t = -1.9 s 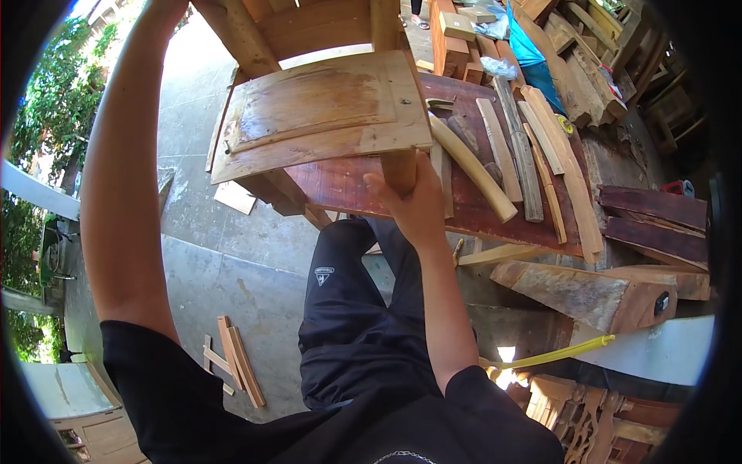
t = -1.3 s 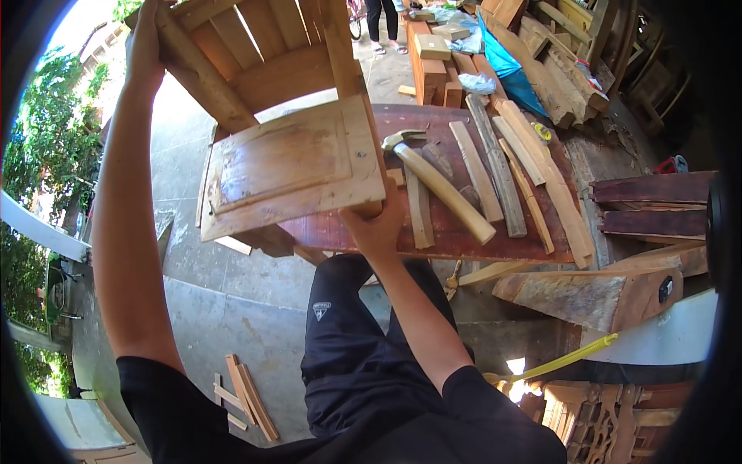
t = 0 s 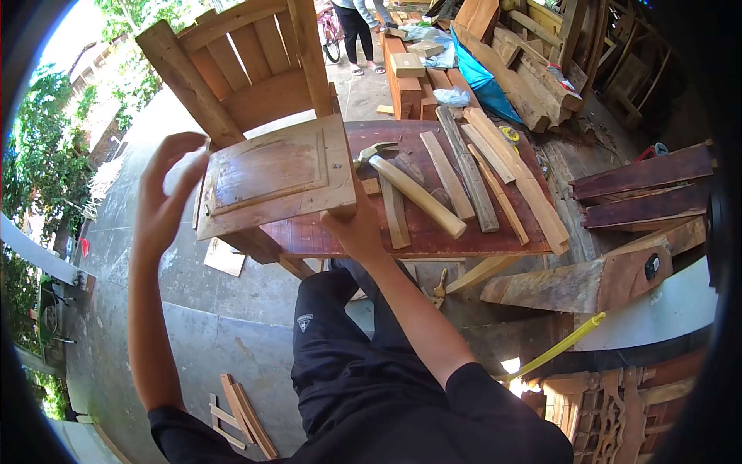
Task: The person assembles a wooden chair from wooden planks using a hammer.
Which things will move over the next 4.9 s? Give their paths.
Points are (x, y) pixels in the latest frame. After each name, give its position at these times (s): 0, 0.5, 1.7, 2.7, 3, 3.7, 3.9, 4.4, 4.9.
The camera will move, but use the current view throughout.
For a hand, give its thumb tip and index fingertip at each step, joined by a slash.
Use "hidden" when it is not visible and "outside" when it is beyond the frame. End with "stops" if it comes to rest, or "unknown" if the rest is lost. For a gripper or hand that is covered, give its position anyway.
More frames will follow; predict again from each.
left hand: (202, 154)/(200, 140) (297, 110)/(283, 127) (291, 113)/(279, 126) (286, 115)/(273, 130) (288, 118)/(274, 135) (294, 119)/(282, 129) (293, 118)/(283, 128) (288, 117)/(272, 122) (289, 121)/(276, 117)
right hand: (322, 212)/(339, 193) (322, 216)/(336, 196) (329, 215)/(341, 196) (334, 228)/(361, 215) (335, 231)/(359, 219) (338, 235)/(355, 227) (347, 230)/(356, 227) (356, 228)/(363, 229) (353, 228)/(369, 235)

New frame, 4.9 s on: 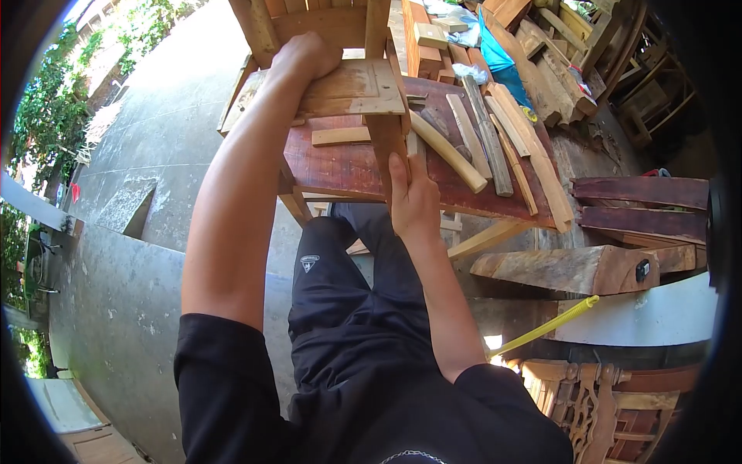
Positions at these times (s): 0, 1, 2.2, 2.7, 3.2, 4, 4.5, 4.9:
left hand: (333, 52)/(316, 49) outside unknown

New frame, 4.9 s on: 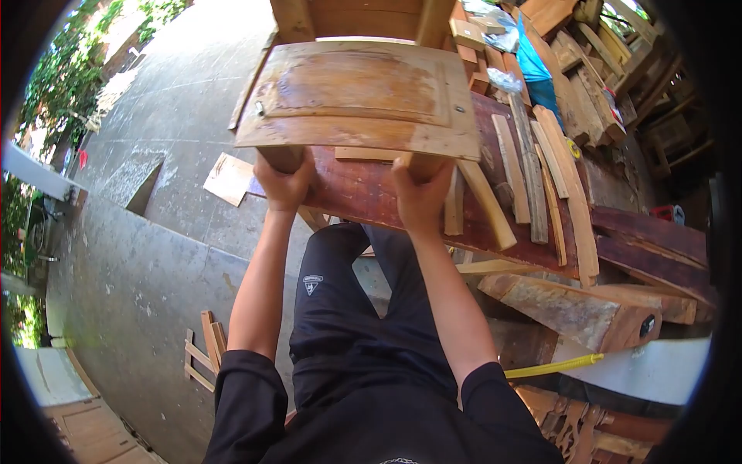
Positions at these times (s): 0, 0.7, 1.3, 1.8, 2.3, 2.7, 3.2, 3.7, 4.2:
small wooden chair with slatted back: (359, 75) (361, 78) (365, 79) (366, 80) (365, 78) (373, 84) (366, 83) (366, 84) (359, 69)
right hand: (396, 162)/(430, 139) (258, 8)/outside outside outside outside unknown

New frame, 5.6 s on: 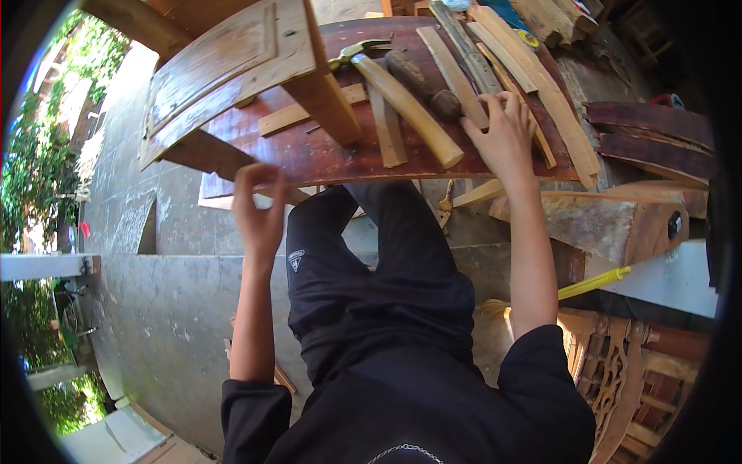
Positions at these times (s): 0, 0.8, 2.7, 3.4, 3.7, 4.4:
small wooden chair with slatted back: (226, 58) (226, 58) (141, 341) (218, 329) (246, 325) (236, 359)
left hand: (285, 177)/(274, 169) (246, 185)/(213, 169) unknown
right hand: (468, 122)/(484, 99) (491, 99)/(504, 76) unknown

